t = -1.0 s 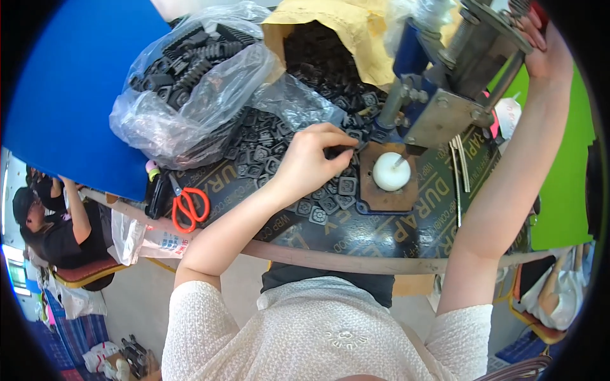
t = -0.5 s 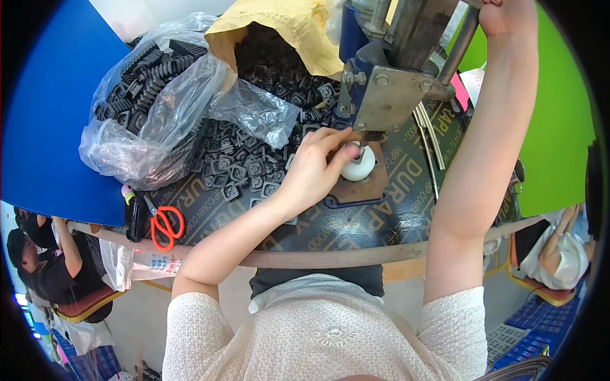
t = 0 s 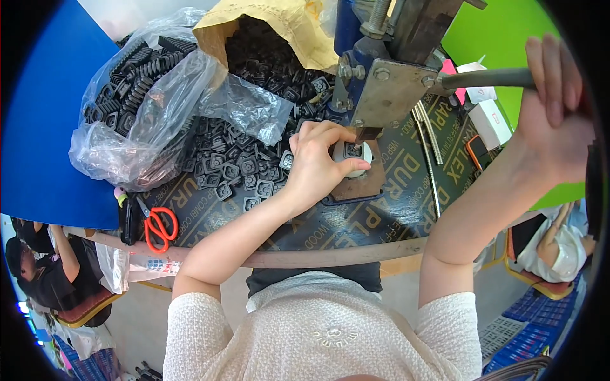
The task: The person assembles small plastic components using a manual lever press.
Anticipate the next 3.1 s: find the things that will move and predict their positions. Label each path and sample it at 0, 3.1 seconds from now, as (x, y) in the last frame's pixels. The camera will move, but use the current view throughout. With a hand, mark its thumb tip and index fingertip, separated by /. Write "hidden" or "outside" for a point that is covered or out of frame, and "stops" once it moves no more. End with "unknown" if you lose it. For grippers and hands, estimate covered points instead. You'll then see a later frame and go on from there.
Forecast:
metal press lever with red grip: (505, 78) (480, 45)
left hand: (363, 168)/(351, 143) (354, 161)/(345, 113)

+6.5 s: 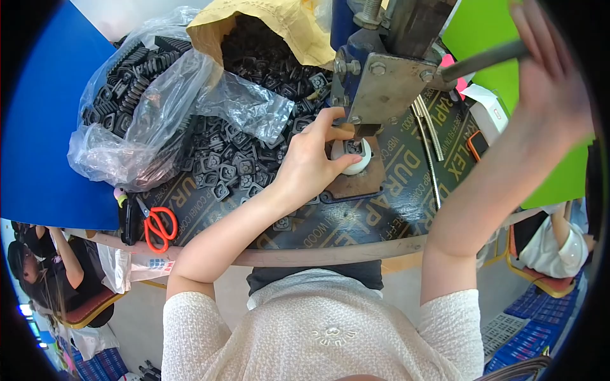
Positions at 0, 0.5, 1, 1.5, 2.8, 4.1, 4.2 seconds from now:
metal press lever with red grip: (496, 56) (462, 154) (459, 159) hidden (455, 52) hidden hidden
left hand: (354, 159)/(342, 117) (354, 162)/(344, 117) (357, 165)/(352, 141) (353, 163)/(352, 147) (128, 100)/(118, 91) (195, 85)/(191, 60) (198, 85)/(194, 60)

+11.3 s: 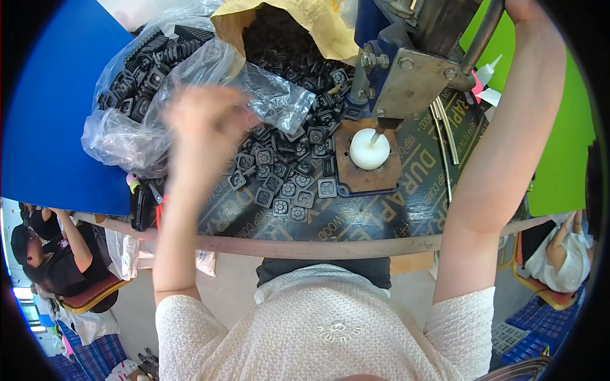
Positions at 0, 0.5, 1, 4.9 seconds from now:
metal press lever with red grip: hidden hidden (524, 116) (481, 39)
small black square plastic part: hidden (351, 150) (376, 145) hidden
left hand: (245, 124)/(238, 98) (353, 165)/(348, 137) (377, 159)/(373, 133) (368, 191)/(369, 184)

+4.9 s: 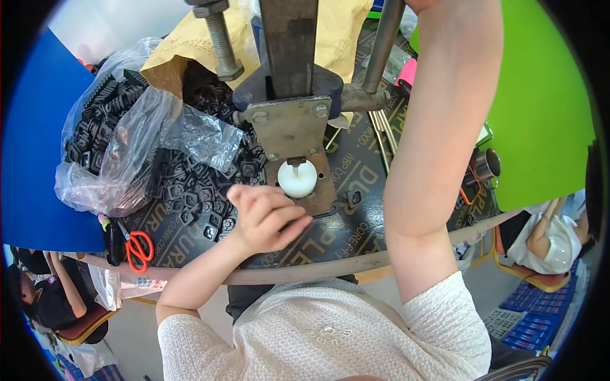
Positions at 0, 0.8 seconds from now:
metal press lever with red grip: (384, 40) (391, 18)
left hand: (302, 215)/(299, 211) (353, 201)/(357, 191)

